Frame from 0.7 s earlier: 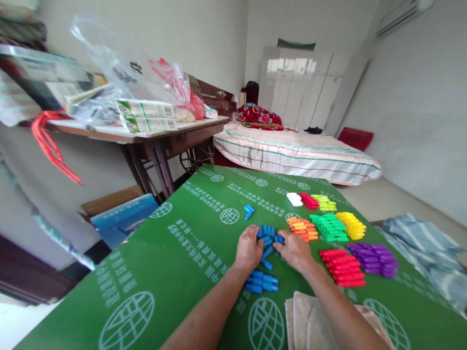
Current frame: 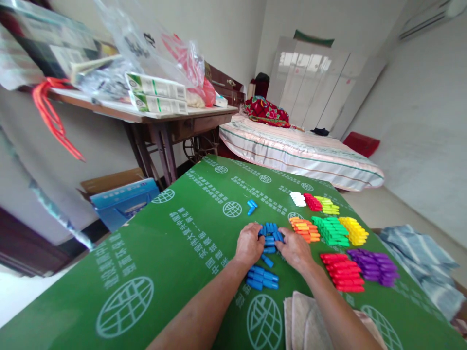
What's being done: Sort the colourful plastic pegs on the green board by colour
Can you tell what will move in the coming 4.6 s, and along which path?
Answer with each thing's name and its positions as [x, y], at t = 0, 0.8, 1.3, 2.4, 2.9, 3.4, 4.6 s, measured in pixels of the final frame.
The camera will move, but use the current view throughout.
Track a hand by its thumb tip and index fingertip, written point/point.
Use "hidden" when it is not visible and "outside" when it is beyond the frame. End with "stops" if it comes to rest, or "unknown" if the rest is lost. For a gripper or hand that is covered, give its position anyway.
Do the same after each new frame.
left hand: [260, 237]/[265, 230] [256, 237]/[262, 232] [258, 239]/[264, 229] [264, 240]/[265, 229] [264, 238]/[265, 232] [263, 231]/[260, 226] [273, 216]/[269, 213]

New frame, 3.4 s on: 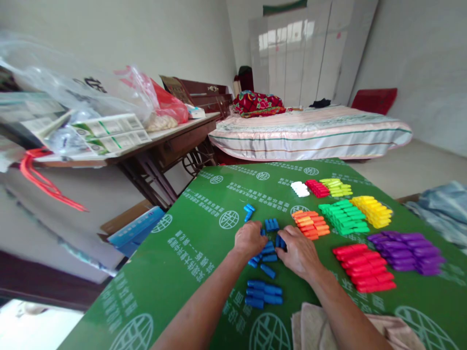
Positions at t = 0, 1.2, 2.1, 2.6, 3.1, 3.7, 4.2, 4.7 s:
row of blue pegs: [271, 225] [271, 225] [273, 216] [276, 212] [275, 218] stops
left hand: [263, 238]/[260, 231] [273, 217]/[270, 214] [280, 225]/[273, 220] [284, 219]/[274, 211] [250, 216]/[246, 213] [250, 222]/[248, 222] [252, 223]/[250, 221] [260, 217]/[261, 212]
right hand: [278, 247]/[278, 240] [277, 246]/[279, 241] [278, 245]/[278, 239] [278, 247]/[278, 242] [279, 246]/[276, 238] [281, 240]/[280, 227] [284, 240]/[287, 233] [286, 238]/[281, 234]

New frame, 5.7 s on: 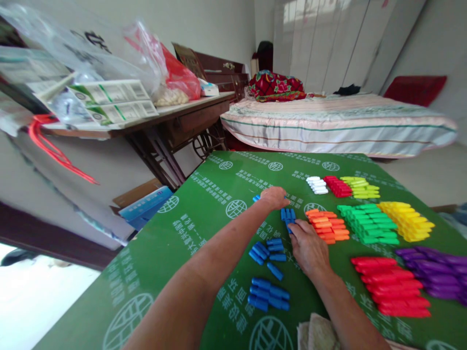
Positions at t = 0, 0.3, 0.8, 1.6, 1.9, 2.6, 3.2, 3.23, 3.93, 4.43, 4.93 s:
left hand: [290, 202]/[284, 197] [294, 201]/[286, 200] [291, 204]/[287, 200] [293, 205]/[287, 202] [293, 205]/[288, 202] [270, 196]/[265, 191] [260, 199]/[255, 195] [260, 199]/[255, 195] [265, 198]/[260, 194] [265, 198]/[260, 195] [276, 203]/[272, 198]
right hand: [294, 233]/[286, 226] [293, 233]/[286, 226] [292, 233]/[286, 227] [291, 233]/[290, 224] [291, 232]/[290, 223] [298, 228]/[292, 223] [300, 226]/[294, 222] [300, 226]/[294, 222] [291, 231]/[283, 228] stops

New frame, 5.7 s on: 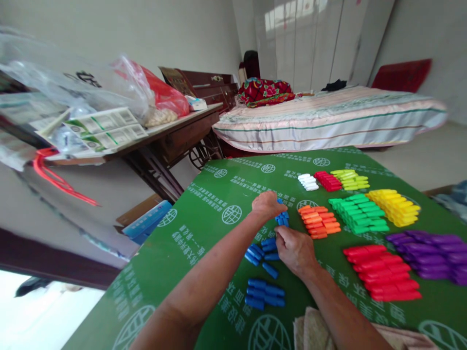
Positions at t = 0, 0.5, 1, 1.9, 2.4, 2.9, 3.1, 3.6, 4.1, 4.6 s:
single blue peg: [252, 216] [254, 220] [254, 222] [242, 236] stops
bunch of three blue pegs: [254, 255] [254, 255] [254, 255] [248, 260] [279, 239] [298, 251] [295, 251] [300, 258] [314, 284] [321, 284]
bunch of four blue pegs: [255, 294] [255, 294] [255, 294] [255, 294] [255, 294] [255, 294] [255, 294] [255, 294] [255, 294] [267, 289]
left hand: [284, 208]/[276, 203] [257, 223]/[256, 217] [260, 224]/[256, 218] [246, 236]/[248, 234] [246, 236]/[248, 234] [246, 235]/[249, 233] [246, 236]/[249, 233] [256, 287]/[257, 267] [258, 302]/[265, 284] [257, 298]/[263, 287]
right hand: [281, 233]/[275, 235] [289, 227]/[284, 226] [290, 228]/[287, 229] [254, 262]/[257, 258] [281, 248]/[282, 239] [308, 256]/[298, 246] [307, 258]/[297, 244] [306, 265]/[303, 253] [318, 289]/[319, 280] [270, 299]/[268, 277]

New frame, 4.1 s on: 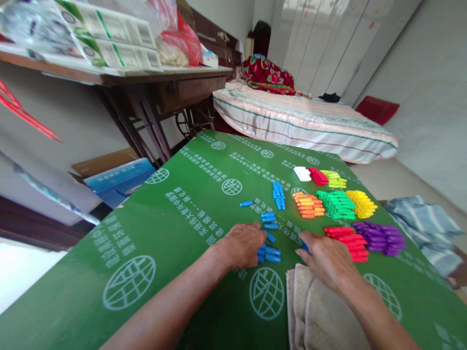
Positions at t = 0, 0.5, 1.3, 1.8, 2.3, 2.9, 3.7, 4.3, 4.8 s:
bunch of four blue pegs: [260, 254] [268, 247] [288, 217] [284, 216] stops
left hand: [255, 258]/[261, 246] [259, 253]/[264, 246] [264, 230]/[265, 220] [260, 229]/[259, 220] [259, 230]/[257, 223] stops
right hand: [305, 251]/[304, 246] [269, 255]/[267, 240] [287, 223]/[297, 225] [281, 220]/[293, 224] unknown

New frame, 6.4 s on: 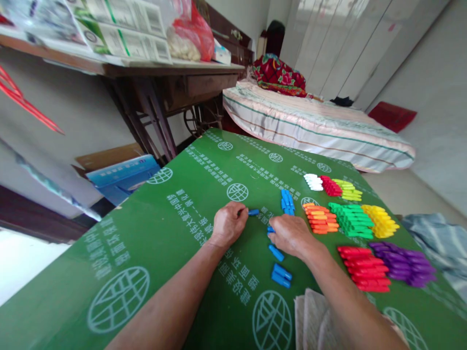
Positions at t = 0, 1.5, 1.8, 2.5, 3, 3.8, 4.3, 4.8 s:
cluster of blue pegs: [271, 229] [306, 260] [305, 258] [304, 236] [290, 211] stops
right hand: [273, 234]/[275, 234] [308, 268]/[314, 265] [305, 267]/[313, 273] [304, 242]/[311, 253] [290, 214]/[298, 222] [304, 222]/[311, 232] [326, 267]/[330, 268] [325, 277]/[330, 272]

